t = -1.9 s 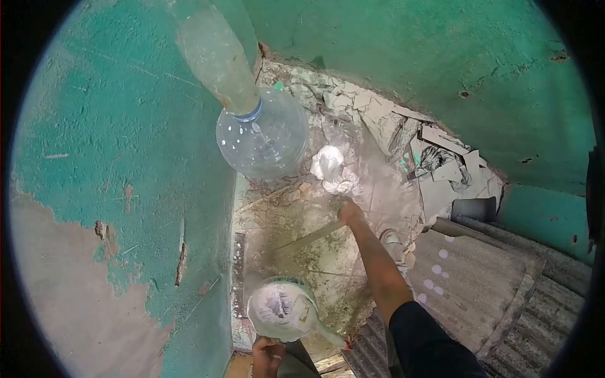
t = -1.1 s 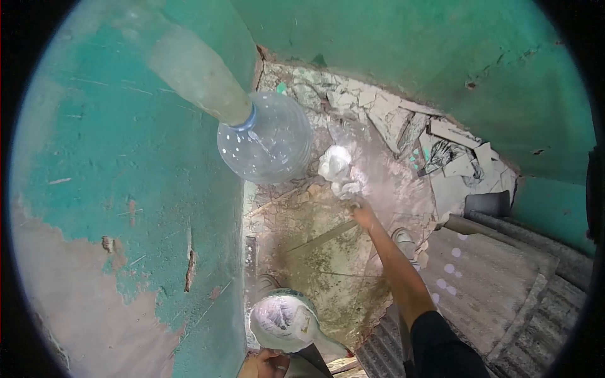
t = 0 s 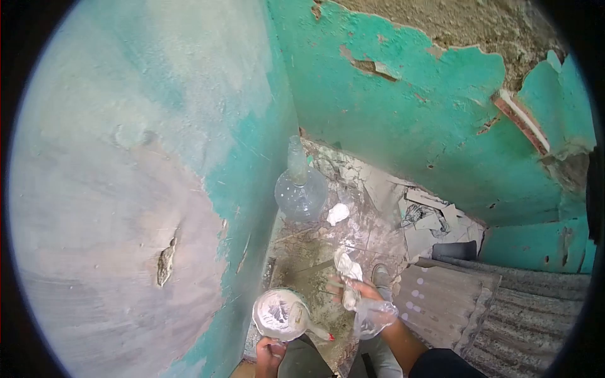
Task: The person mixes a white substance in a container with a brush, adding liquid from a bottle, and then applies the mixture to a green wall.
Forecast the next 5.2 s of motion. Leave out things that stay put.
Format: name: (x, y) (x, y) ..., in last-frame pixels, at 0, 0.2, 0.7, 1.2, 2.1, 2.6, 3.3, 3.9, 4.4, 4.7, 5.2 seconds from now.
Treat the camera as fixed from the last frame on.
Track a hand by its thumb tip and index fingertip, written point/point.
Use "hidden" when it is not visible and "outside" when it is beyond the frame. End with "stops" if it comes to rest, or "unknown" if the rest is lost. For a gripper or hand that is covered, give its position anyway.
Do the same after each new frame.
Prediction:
round paint container: (281, 315) (283, 314) (287, 318) (280, 320) (267, 321) (262, 316) (265, 323) (280, 337) (278, 343) (276, 345) (274, 347)
paintbrush with red-tipped handle: (308, 325) (314, 326) (331, 333) (333, 337) (297, 332) (290, 327) (308, 345) (324, 359) (328, 367) (326, 370) (324, 372)
clear plastic bag of white paste: (357, 291) (366, 307) (356, 353) outside outside outside outside (285, 376) (290, 367) (297, 358) (293, 363)
left hand: (272, 339)/(275, 322) (271, 341)/(273, 336) (273, 356)/(262, 320) (266, 355)/(253, 321) (261, 355)/(245, 320) (256, 352)/(240, 317) (264, 359)/(248, 320) (270, 369)/(262, 331) (269, 371)/(260, 333) stops
right hand: (347, 276)/(341, 270) (349, 294)/(346, 288) (349, 347)/(342, 326) outside outside/(281, 369) outside/(257, 366) outside/(265, 357) (248, 367)/(271, 341) (258, 358)/(273, 330) (265, 348)/(281, 322) (259, 351)/(278, 331)

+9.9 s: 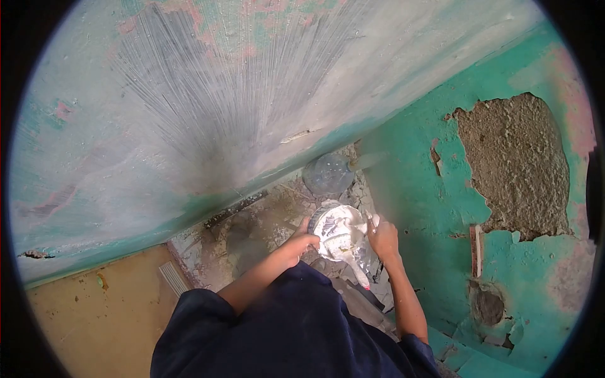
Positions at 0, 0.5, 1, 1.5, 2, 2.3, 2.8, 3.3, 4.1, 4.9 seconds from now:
right hand: (368, 219)/(375, 220) (378, 215)/(377, 220) (379, 215)/(378, 209) (376, 234)/(377, 220) (367, 226)/(371, 232) (369, 221)/(374, 229) (364, 225)/(371, 230) (365, 226)/(374, 233) (358, 237)/(367, 238) (360, 227)/(373, 237)

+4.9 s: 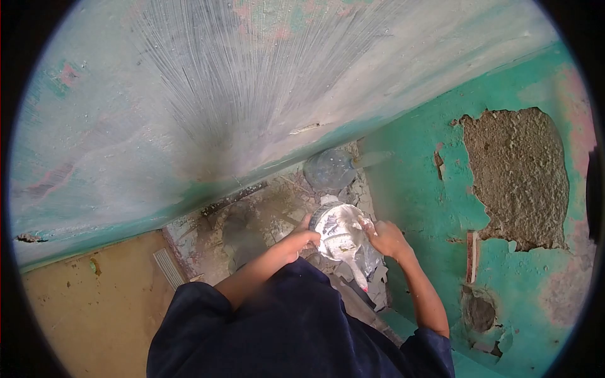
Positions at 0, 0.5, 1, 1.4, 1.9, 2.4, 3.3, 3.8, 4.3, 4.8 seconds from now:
round paint container: (337, 231) (338, 228) (338, 227) (336, 223) (326, 216) (324, 208) (300, 212) (287, 216) (287, 219) (296, 219)
paintbrush with red-tipped handle: (351, 261) (352, 257) (353, 255) (352, 252) (342, 245) (341, 237) (311, 237) (295, 239) (296, 242) (305, 243)
clear plastic bag of white paste: (368, 236) (368, 237) (372, 239) (373, 236) (380, 214) (388, 202) (339, 207) (343, 213) (339, 213) (345, 212)
left hand: (317, 242)/(318, 217) (316, 239)/(309, 215) (315, 237)/(307, 215) (312, 234)/(316, 217) (300, 230)/(310, 221) (300, 223)/(308, 205) (280, 221)/(285, 217) (273, 222)/(275, 216) (271, 226)/(274, 224) (279, 227)/(284, 223)
right hand: (364, 225)/(376, 235) (366, 228)/(375, 237) (373, 227)/(382, 235) (374, 223)/(379, 235) (374, 218)/(376, 211) (389, 214)/(390, 206) (340, 211)/(345, 209) (342, 215)/(347, 216) (335, 215)/(340, 216) (341, 222)/(344, 220)

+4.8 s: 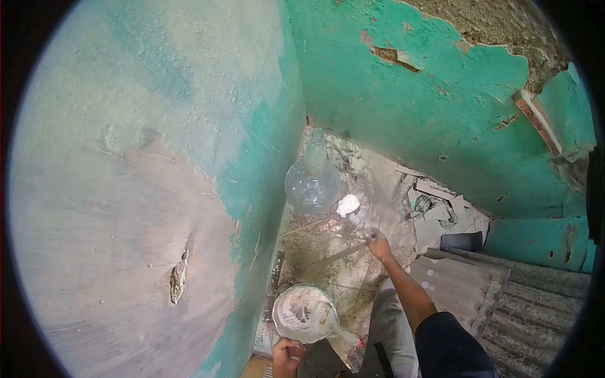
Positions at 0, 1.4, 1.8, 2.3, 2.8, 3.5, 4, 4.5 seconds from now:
round paint container: (304, 314) (269, 360) outside outside outside outside outside outside
paintbrush with red-tipped handle: (335, 327) (345, 373) outside hidden hidden hidden hidden outside
small clear plastic bottle: (315, 154) (365, 276) (451, 368) hidden hidden hidden hidden outside
left hand: (291, 343)/(296, 329) outside/(235, 355) outside unknown
right hand: (368, 236)/(369, 228) (385, 328)/(392, 282) unknown

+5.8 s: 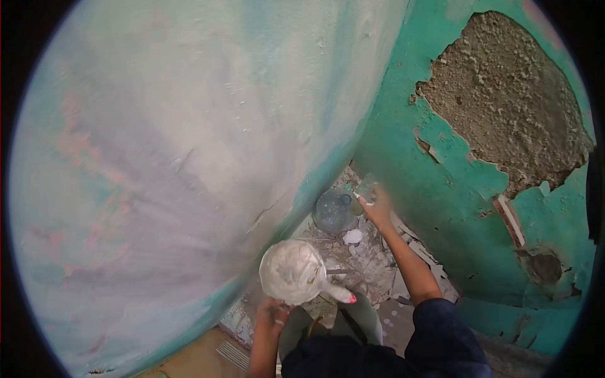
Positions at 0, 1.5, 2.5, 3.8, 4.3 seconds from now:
round paint container: (292, 271) (287, 271) (292, 266) (368, 293) (318, 316)
paintbrush with red-tipped handle: (324, 285) (313, 286) (319, 282) (406, 286) (330, 342)
left hand: (280, 303)/(280, 279) (274, 295)/(275, 278) (279, 292)/(282, 275) (355, 331)/(335, 299) (309, 349)/(289, 316)
right hand: (359, 198)/(370, 185) (353, 186)/(363, 180) (354, 189)/(368, 181) (419, 295)/(409, 288) (344, 347)/(337, 337)

